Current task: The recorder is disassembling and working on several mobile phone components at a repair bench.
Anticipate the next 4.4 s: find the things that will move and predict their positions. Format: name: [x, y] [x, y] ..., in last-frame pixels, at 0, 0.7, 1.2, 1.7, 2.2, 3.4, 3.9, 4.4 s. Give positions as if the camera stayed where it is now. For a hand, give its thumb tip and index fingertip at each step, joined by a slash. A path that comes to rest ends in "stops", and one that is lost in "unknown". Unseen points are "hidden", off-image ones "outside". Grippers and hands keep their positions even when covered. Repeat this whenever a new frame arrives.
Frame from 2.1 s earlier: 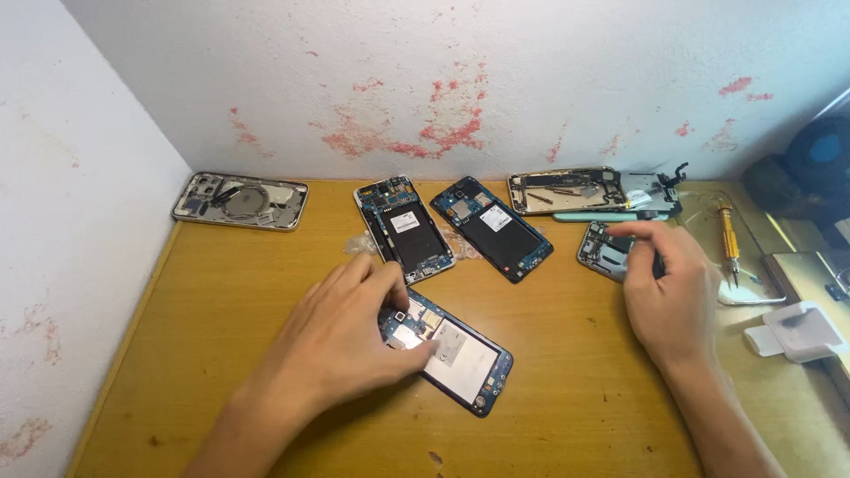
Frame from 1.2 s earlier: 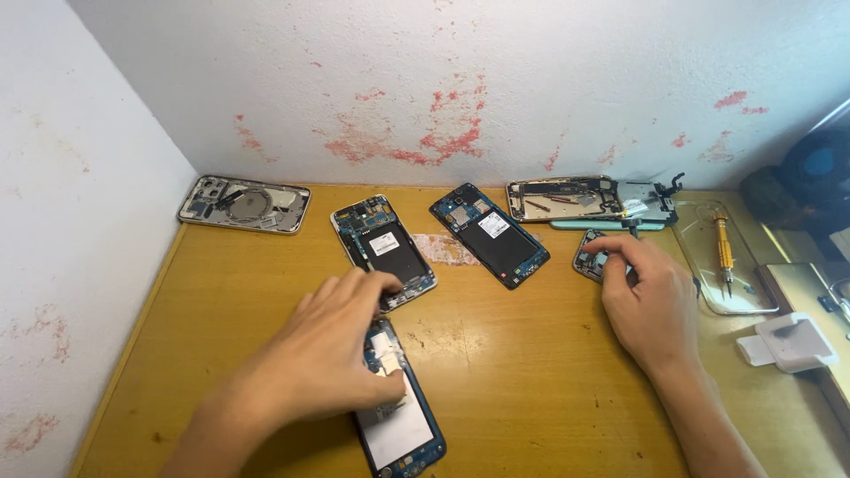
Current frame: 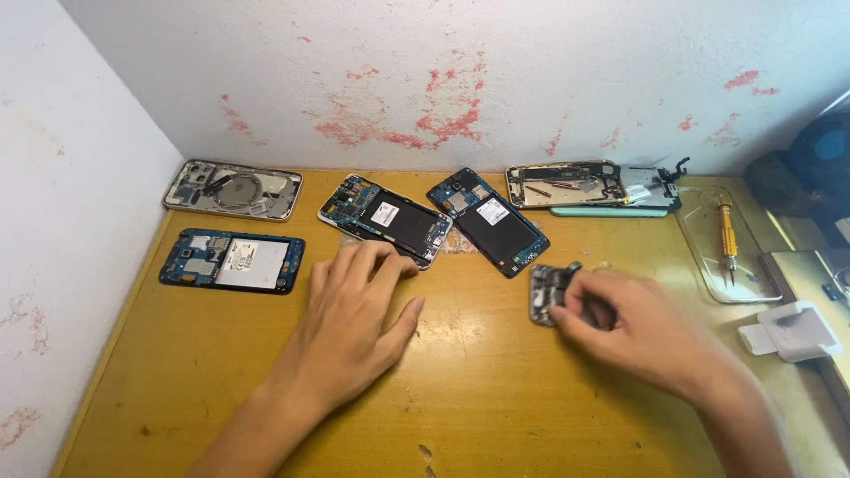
open gray iPhone housing: [578, 297] [501, 331] [480, 322] stops
black precision screwdriver: [598, 309] [636, 258] [592, 260] [590, 268] [581, 291] [587, 284] stops
left hand: [418, 307]/[405, 271] [478, 387]/[456, 299] [460, 368]/[441, 291] stops
right hand: [555, 311]/[584, 314] [627, 243]/[645, 186] [562, 259]/[618, 200] [559, 263]/[609, 214] [571, 271]/[596, 242] [559, 276]/[593, 237] [566, 272]/[601, 236] [568, 271]/[605, 235]

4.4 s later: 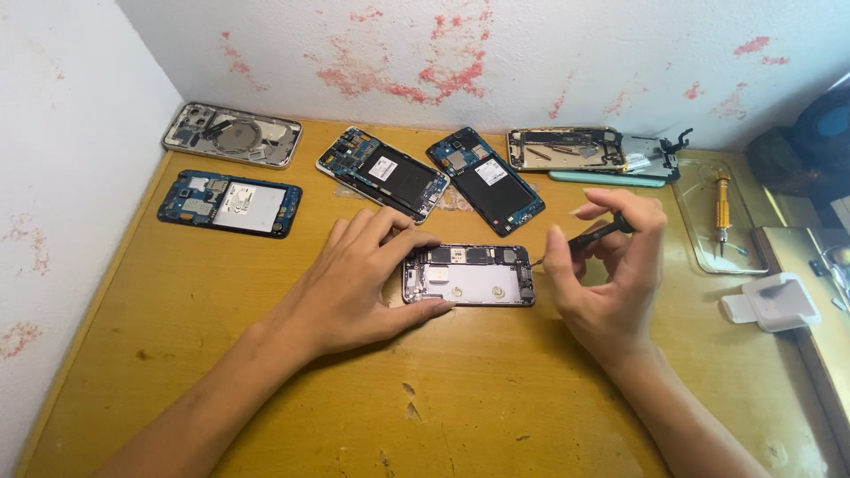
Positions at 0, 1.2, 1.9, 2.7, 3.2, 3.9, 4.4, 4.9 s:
black precision screwdriver: [583, 242] [558, 251] [585, 253] [577, 265] [571, 263] [569, 256] [574, 254] [579, 249]
left hand: [443, 314]/[430, 243] [454, 305]/[448, 293] [444, 294]/[428, 287] [444, 295]/[430, 289] [444, 287]/[427, 282] [445, 294]/[439, 283] [444, 288]/[439, 277] [449, 295]/[439, 281]
right hand: [558, 230]/[597, 193] [544, 247]/[589, 201] [580, 227]/[607, 202] [562, 237]/[569, 216] [580, 234]/[585, 207] [577, 232]/[584, 198] [597, 231]/[592, 184] [549, 240]/[590, 187]

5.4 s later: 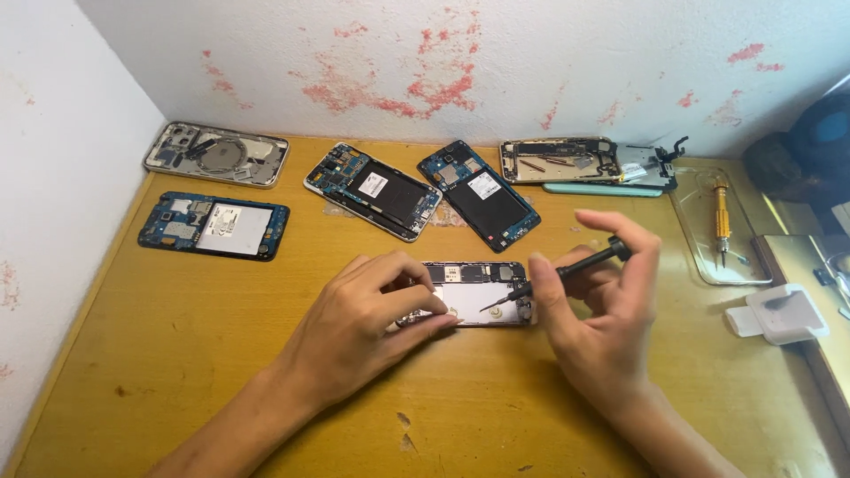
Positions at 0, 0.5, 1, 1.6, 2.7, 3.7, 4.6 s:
black precision screwdriver: [556, 278] [525, 293] [586, 266] [584, 268] [561, 274] stops
right hand: [539, 267]/[590, 217] [507, 294]/[551, 244] [563, 245]/[606, 209] [564, 243]/[600, 211] [551, 252]/[556, 205] [566, 254]/[574, 200] [546, 262]/[573, 207]

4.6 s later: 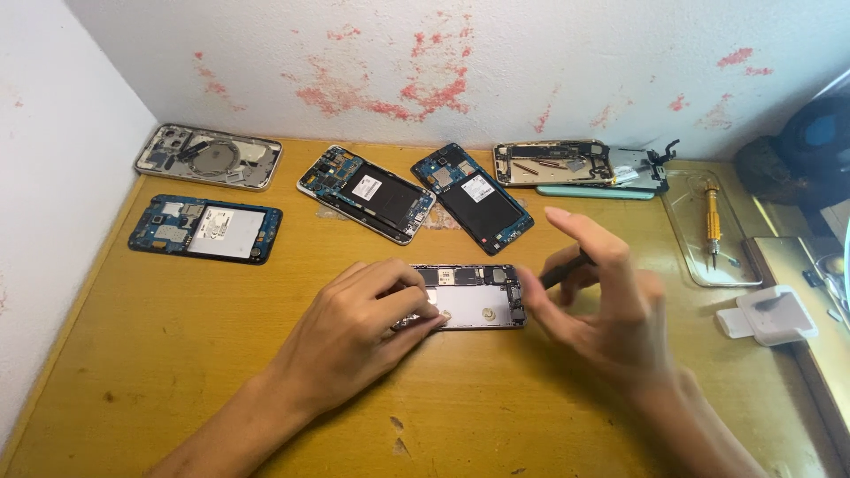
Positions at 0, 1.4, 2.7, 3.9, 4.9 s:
black precision screwdriver: [558, 274] [574, 266] [531, 287] [688, 220] [576, 276]
left hand: [437, 325]/[420, 316] [436, 326]/[432, 316] [441, 333]/[438, 319] [604, 226]/[592, 226] [439, 336]/[420, 264]
right hand: [540, 265]/[567, 210] [534, 263]/[584, 211] [514, 284]/[563, 232] [693, 194]/[735, 190] [533, 264]/[584, 228]

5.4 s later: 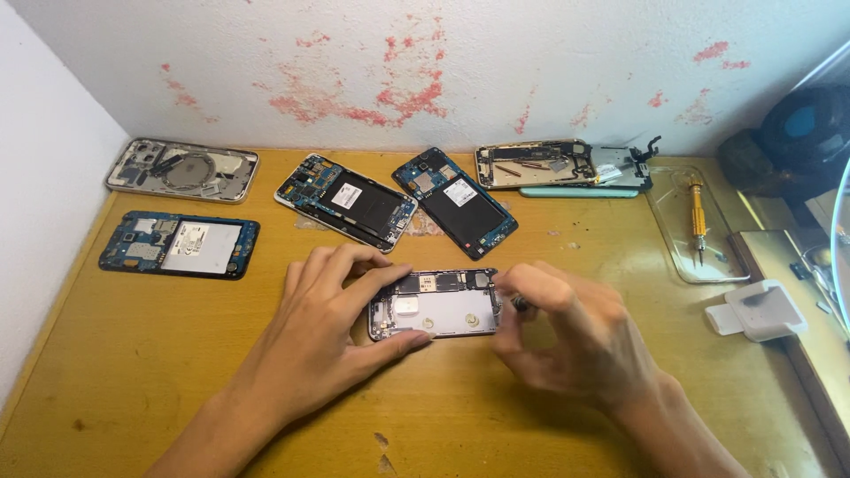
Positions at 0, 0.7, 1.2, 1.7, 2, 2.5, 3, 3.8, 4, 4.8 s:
black precision screwdriver: [525, 303] [546, 275] [542, 286] [556, 285] [553, 288] [545, 293] [545, 300] [551, 289] [525, 297] [678, 219]
left hand: [423, 344]/[403, 273] [423, 342]/[402, 270] [433, 348]/[427, 296] [429, 344]/[427, 330] [426, 340]/[416, 326] [422, 341]/[412, 327] [423, 337]/[409, 326] [425, 339]/[413, 328] [431, 349]/[415, 333] [520, 285]/[512, 274]
right hand: [500, 298]/[521, 270] [512, 285]/[530, 232] [506, 282]/[559, 224] [522, 265]/[565, 233] [519, 267]/[557, 241] [515, 274]/[544, 254] [530, 284]/[517, 244] [518, 272]/[564, 228] [500, 292]/[547, 240] [683, 188]/[723, 177]

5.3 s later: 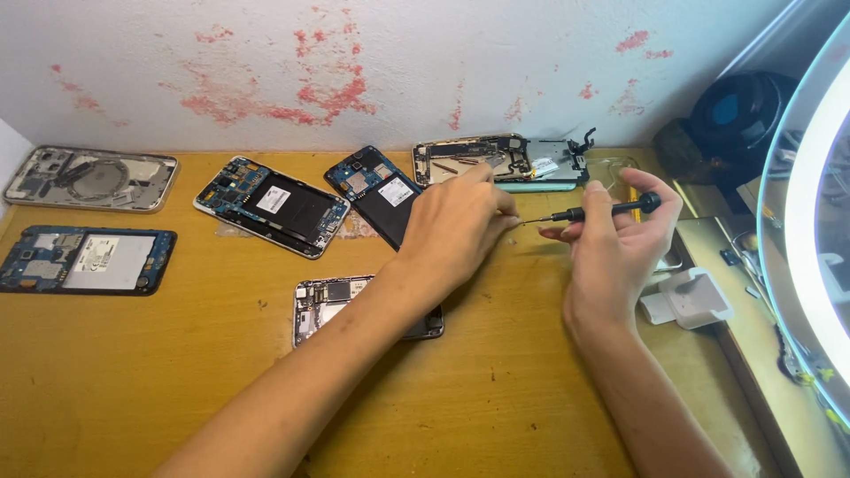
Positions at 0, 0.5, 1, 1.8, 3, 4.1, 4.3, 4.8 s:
open gray iPhone housing: [368, 311] [368, 311] [363, 315] [369, 302] [374, 300] [372, 297] [370, 297] [368, 339]
black precision screwdriver: [591, 212] [534, 226] [546, 209] [437, 290] [467, 249] [757, 247] [759, 253] [474, 215]
small white plastic holder: [687, 299] [687, 299] [687, 299] [687, 299] [687, 299] [678, 297] [671, 296] [438, 263]
left hand: [514, 223]/[507, 216] [447, 245]/[447, 224] [307, 288]/[309, 269] [339, 347]/[323, 269] [340, 345]/[325, 269] [348, 344]/[332, 265] [346, 343]/[331, 262] [323, 346]/[320, 328]
right hand: [595, 183]/[627, 171] [532, 205]/[564, 175] [542, 182]/[576, 165] [417, 279]/[462, 226] [429, 257]/[460, 202] [650, 312]/[701, 269] [657, 319]/[697, 276] [438, 286]/[430, 219]

